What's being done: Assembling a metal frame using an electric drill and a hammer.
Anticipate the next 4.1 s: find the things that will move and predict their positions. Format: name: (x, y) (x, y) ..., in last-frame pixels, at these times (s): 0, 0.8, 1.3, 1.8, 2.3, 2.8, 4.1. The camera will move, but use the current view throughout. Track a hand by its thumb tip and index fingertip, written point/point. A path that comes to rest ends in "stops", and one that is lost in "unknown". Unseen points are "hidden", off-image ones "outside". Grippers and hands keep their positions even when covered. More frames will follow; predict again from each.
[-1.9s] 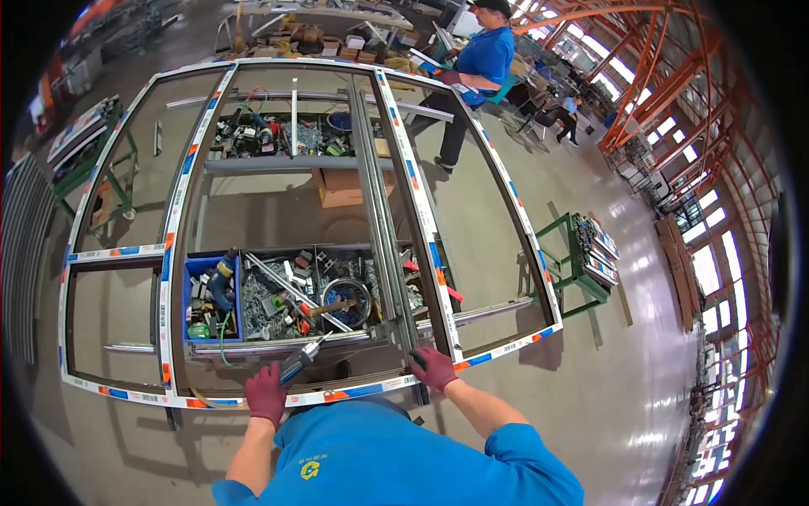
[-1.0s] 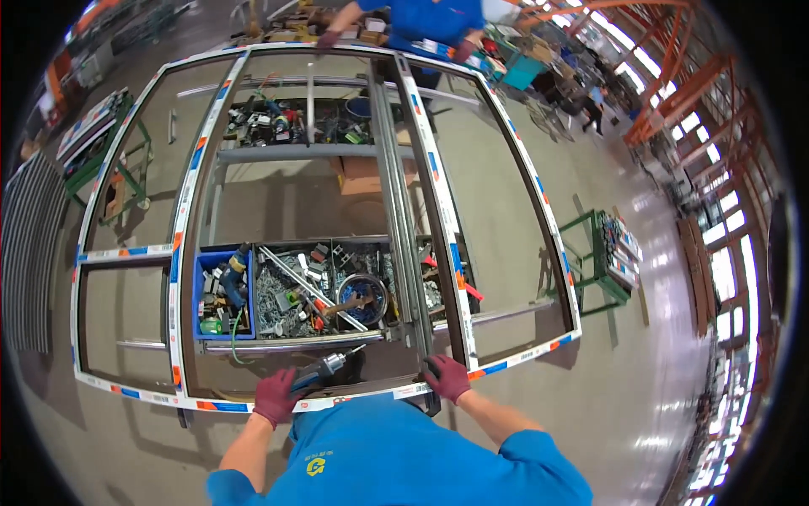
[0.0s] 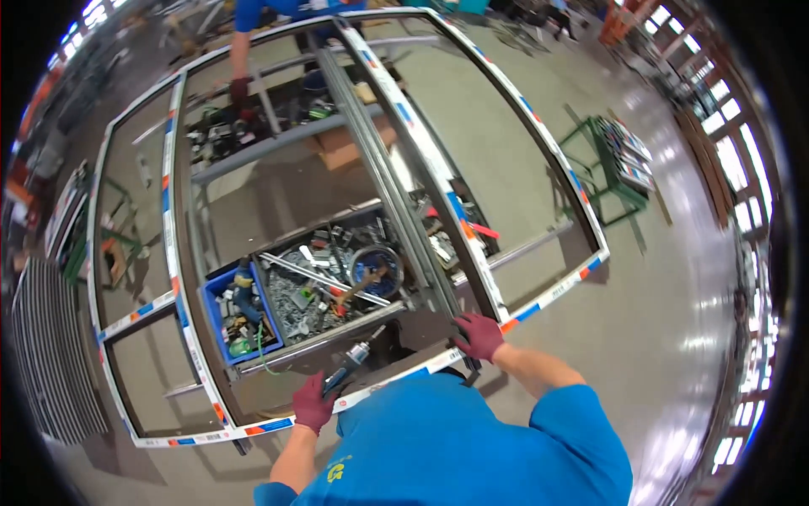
right hand: (455, 341)/(456, 320) (457, 340)/(457, 320) (455, 344)/(456, 324) (389, 291)/(389, 282) (372, 259)/(377, 258) (372, 264)/(378, 264) (378, 265)/(387, 259)

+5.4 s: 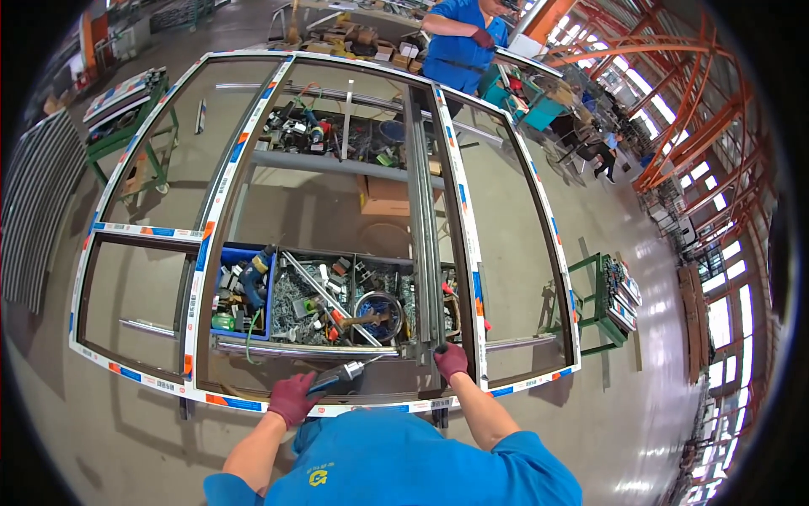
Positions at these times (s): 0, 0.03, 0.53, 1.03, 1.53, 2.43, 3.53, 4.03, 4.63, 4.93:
silver and black pneumatic drill: (338, 377) (337, 377) (337, 378) (338, 377) (339, 374) (333, 377) (347, 375) (372, 369) (377, 372) (347, 376)
left hand: (321, 398)/(312, 374) (321, 398)/(313, 374) (320, 399)/(313, 375) (321, 400)/(313, 375) (322, 398)/(313, 373) (314, 400)/(308, 373) (323, 397)/(319, 372) (362, 391)/(357, 369) (366, 394)/(355, 376) (335, 396)/(322, 368)
right hand: (435, 354)/(438, 352) (435, 354)/(439, 351) (447, 351)/(450, 350) (448, 350)/(450, 348) (448, 349)/(449, 347) (447, 335)/(450, 331) (404, 338)/(400, 340) (410, 328)/(408, 329) (413, 333)/(412, 342) (455, 332)/(449, 333)

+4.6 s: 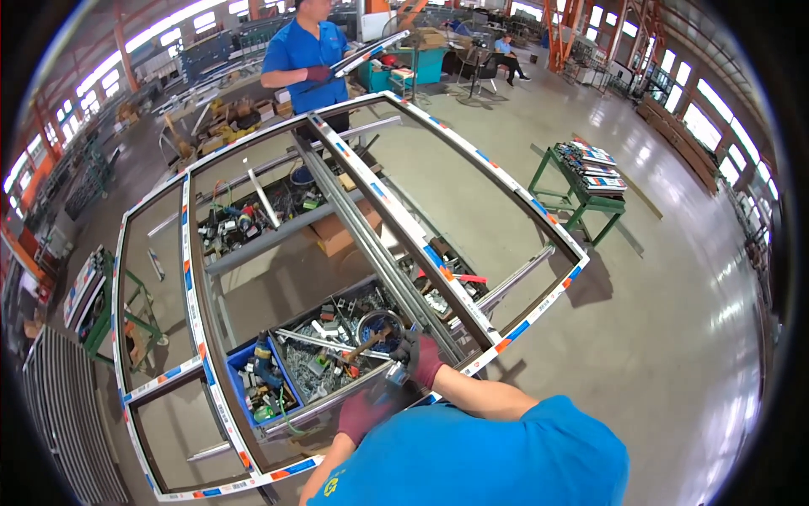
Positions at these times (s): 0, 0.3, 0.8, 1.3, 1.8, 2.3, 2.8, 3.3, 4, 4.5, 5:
silver and black pneumatic drill: (391, 382) (371, 399) (338, 413) (338, 412) (341, 411) (340, 410) (338, 413) (335, 409) (336, 409) (338, 408) (343, 408)
left hand: (391, 406)/(376, 396) (369, 421)/(348, 405) (341, 431)/(320, 421) (343, 429)/(323, 420) stops
right hand: (404, 332)/(407, 340) (441, 308)/(437, 312) (446, 355)/(448, 345) (445, 353)/(449, 345) (448, 350)/(452, 344) (446, 352)/(451, 345) (443, 352)/(449, 345) (444, 346)/(447, 341) (443, 348)/(445, 342) (443, 347)/(448, 341) (448, 348)/(453, 342)

